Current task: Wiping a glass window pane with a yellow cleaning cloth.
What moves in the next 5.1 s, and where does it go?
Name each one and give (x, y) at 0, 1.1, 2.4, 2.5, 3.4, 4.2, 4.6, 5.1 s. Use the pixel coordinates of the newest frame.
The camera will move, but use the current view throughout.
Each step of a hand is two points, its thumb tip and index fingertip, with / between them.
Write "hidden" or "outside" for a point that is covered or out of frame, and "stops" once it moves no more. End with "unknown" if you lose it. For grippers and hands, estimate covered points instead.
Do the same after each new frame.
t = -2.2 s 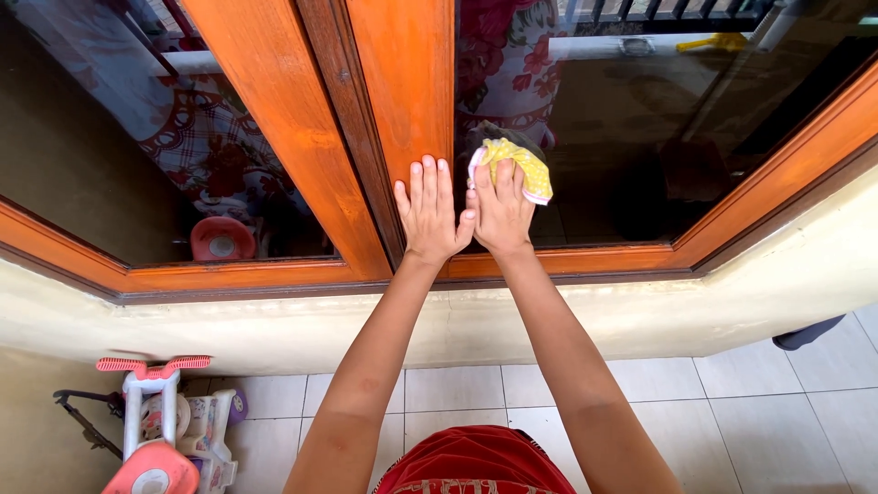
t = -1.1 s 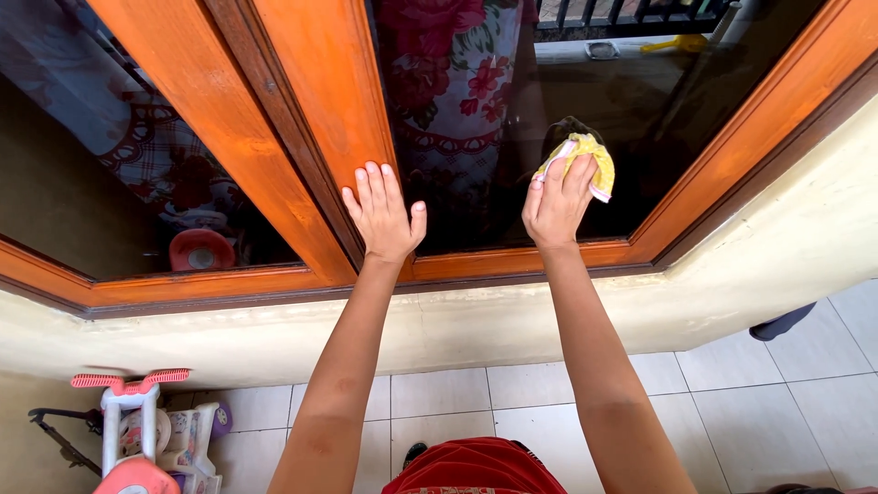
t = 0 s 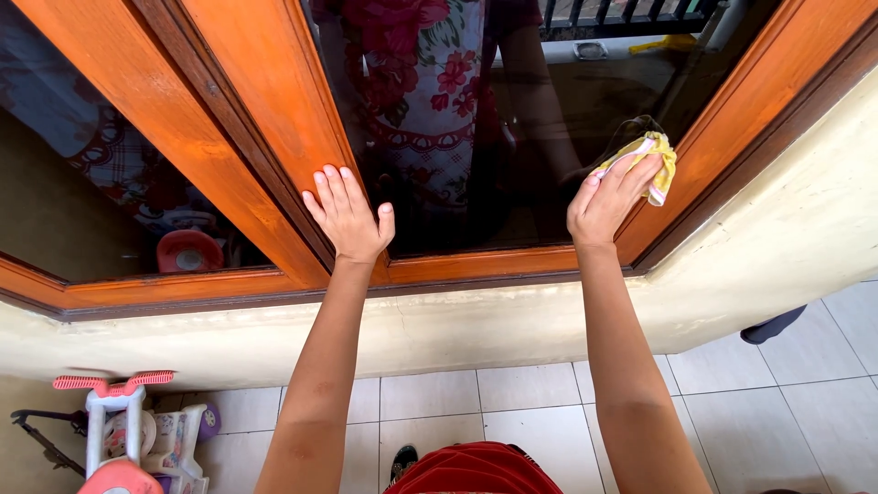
yellow polka-dot cleaning cloth: (642, 163) (680, 109) (577, 129) (568, 129) (428, 134) (333, 155) (333, 154) (311, 102)
left hand: (384, 200)/(342, 167) (364, 187)/(331, 156) (343, 186)/(308, 145) (340, 188)/(306, 146) (319, 200)/(289, 156) (306, 216)/(278, 165) (300, 220)/(272, 166) (300, 218)/(265, 162)
right hand: (597, 173)/(639, 145) (625, 126)/(665, 87) (526, 151)/(558, 110) (515, 151)/(546, 111) (382, 171)/(395, 125) (306, 197)/(294, 151) (305, 192)/(293, 149) (283, 150)/(266, 95)

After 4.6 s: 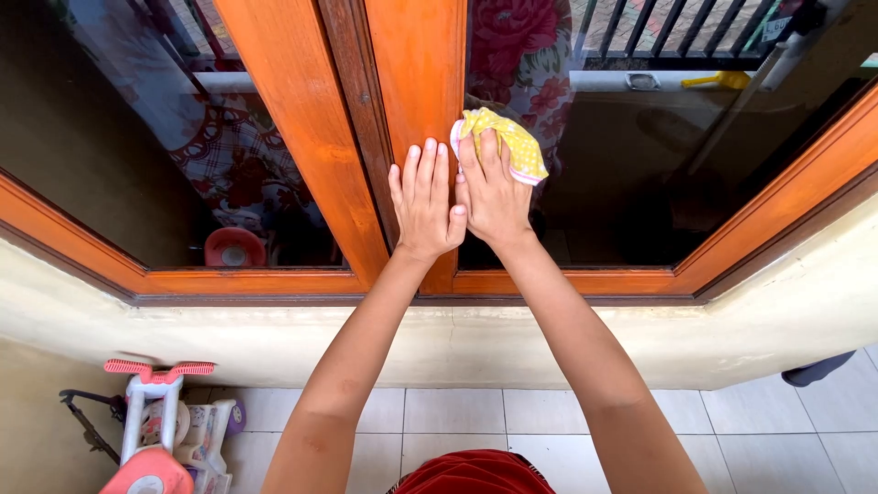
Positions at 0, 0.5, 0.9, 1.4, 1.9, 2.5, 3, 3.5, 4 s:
yellow polka-dot cleaning cloth: (499, 141) (508, 89) (501, 80) (536, 78) (624, 81) (701, 80) (774, 84) (851, 99) outside
left hand: (460, 199)/(440, 148) (465, 196)/(440, 143) (466, 166)/(438, 102) (471, 150)/(435, 88) (478, 145)/(442, 86) (484, 135)/(447, 79) (489, 134)/(447, 77) (493, 130)/(451, 74) (494, 129)/(453, 71)
right hand: (461, 176)/(467, 133) (464, 132)/(473, 78) (457, 116)/(464, 68) (488, 118)/(505, 62) (568, 118)/(598, 64) (637, 114)/(680, 64) (704, 114)/(761, 66) (771, 117)/(841, 74) (804, 85)/outside

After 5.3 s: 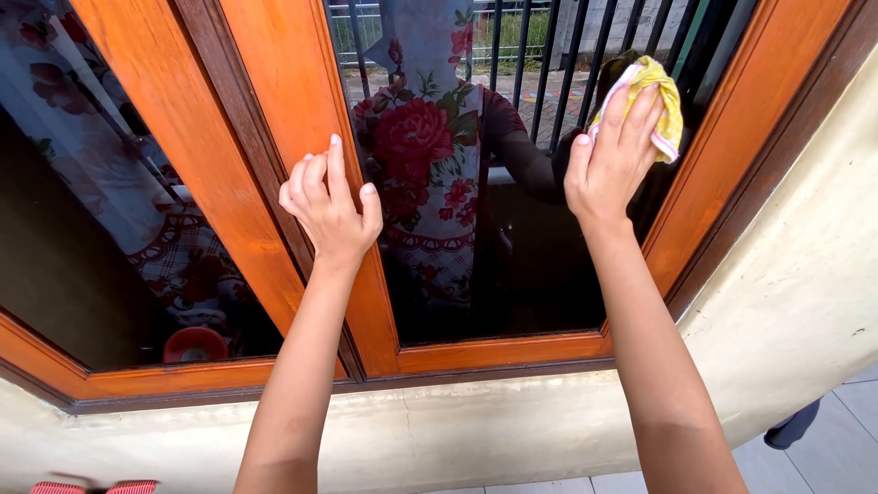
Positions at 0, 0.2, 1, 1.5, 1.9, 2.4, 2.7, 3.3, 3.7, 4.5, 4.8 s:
yellow polka-dot cleaning cloth: (641, 104) (621, 108) (522, 114) (453, 116) (387, 132) (359, 136) (366, 166) (365, 156) (354, 95) (351, 71) (349, 71)
left hand: (365, 181)/(333, 140) (366, 183)/(334, 141) (363, 191)/(331, 144) (351, 203)/(324, 153) (349, 223)/(325, 171) (341, 232)/(310, 176) (336, 235)/(305, 178) (339, 237)/(315, 179) (344, 230)/(318, 172) (338, 167)/(297, 100) (340, 166)/(304, 102)
right hand: (584, 137)/(626, 85) (563, 142)/(604, 90) (471, 154)/(498, 98) (407, 160)/(424, 102) (352, 175)/(353, 119) (333, 180)/(325, 130) (337, 204)/(332, 159) (336, 192)/(329, 148) (329, 143)/(317, 86) (320, 119)/(308, 59) (320, 123)/(307, 59)

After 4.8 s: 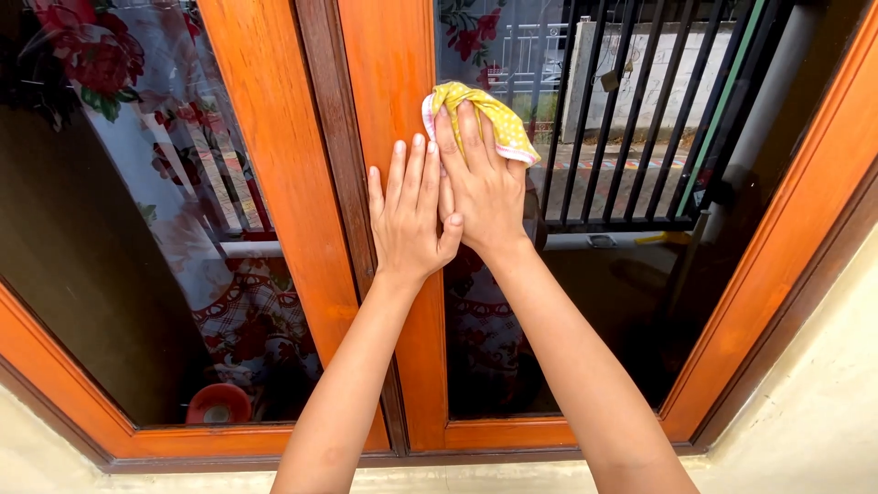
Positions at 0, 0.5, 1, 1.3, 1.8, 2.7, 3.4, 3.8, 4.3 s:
yellow polka-dot cleaning cloth: (479, 121) (501, 120) (582, 121) (627, 119) (687, 115) (825, 112) (792, 175) (834, 121) outside
left hand: (459, 205)/(431, 146) (461, 199)/(437, 141) (460, 189)/(438, 134) (461, 186)/(438, 132) (466, 183)/(440, 129) (470, 180)/(443, 125) stops
right hand: (442, 165)/(444, 109) (467, 168)/(469, 107) (536, 162)/(550, 104) (577, 158)/(598, 102) (634, 154)/(660, 99) (757, 141)/(815, 83) (728, 200)/(776, 154) (759, 153)/(823, 95) (810, 64)/outside

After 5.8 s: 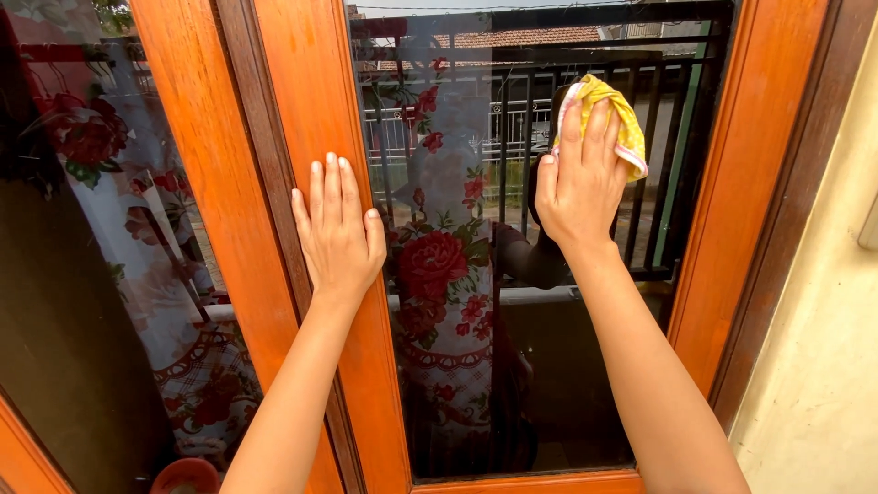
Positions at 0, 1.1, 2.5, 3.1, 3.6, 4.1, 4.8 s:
yellow polka-dot cleaning cloth: (601, 123) (449, 129) (390, 202) (391, 165) (391, 126) (383, 97) (376, 101)
left hand: (366, 211)/(343, 162) (356, 214)/(334, 166) (350, 232)/(326, 175) (349, 229)/(328, 176) (352, 208)/(330, 158) (360, 202)/(330, 148) (361, 203)/(329, 144)
right hand: (551, 158)/(580, 98) (406, 169)/(417, 107) (353, 238)/(358, 188) (360, 206)/(356, 152) (359, 170)/(353, 110) (355, 143)/(344, 83) (347, 146)/(334, 87)

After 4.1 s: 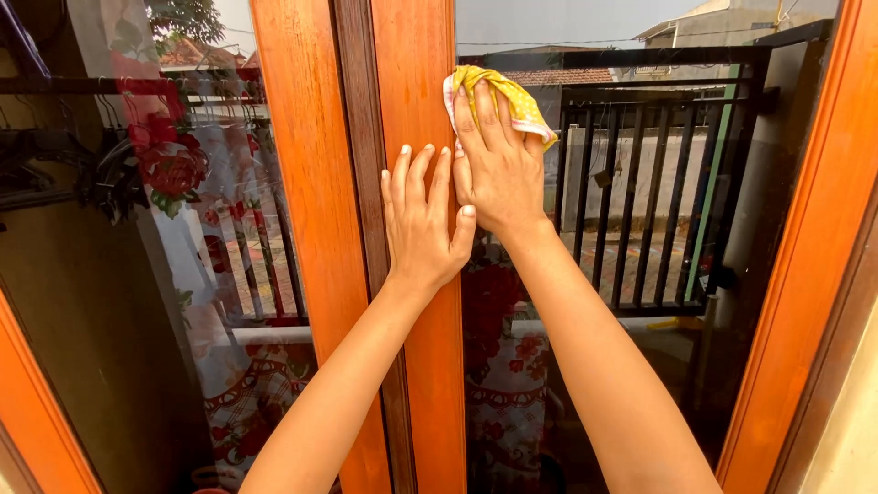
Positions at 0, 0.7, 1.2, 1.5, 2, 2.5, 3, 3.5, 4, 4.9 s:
yellow polka-dot cleaning cloth: (498, 106) (494, 108) (552, 107) (591, 108) (673, 107) (780, 109) (807, 135) (787, 202) (806, 141) (836, 62)
left hand: (472, 204)/(445, 151) (468, 207)/(443, 148) (471, 196)/(433, 140) (470, 189)/(432, 137) (472, 190)/(437, 137) (475, 186)/(441, 135) (472, 184)/(440, 134) (471, 186)/(439, 135) (473, 187)/(440, 136) (457, 161)/(428, 111)
right hand: (463, 150)/(463, 91) (457, 152)/(457, 93) (512, 147)/(519, 86) (548, 150)/(560, 87) (626, 146)/(648, 86) (718, 141)/(764, 80) (742, 168)/(791, 112) (725, 232)/(767, 181) (732, 178)/(790, 117) (747, 103)/(812, 29)

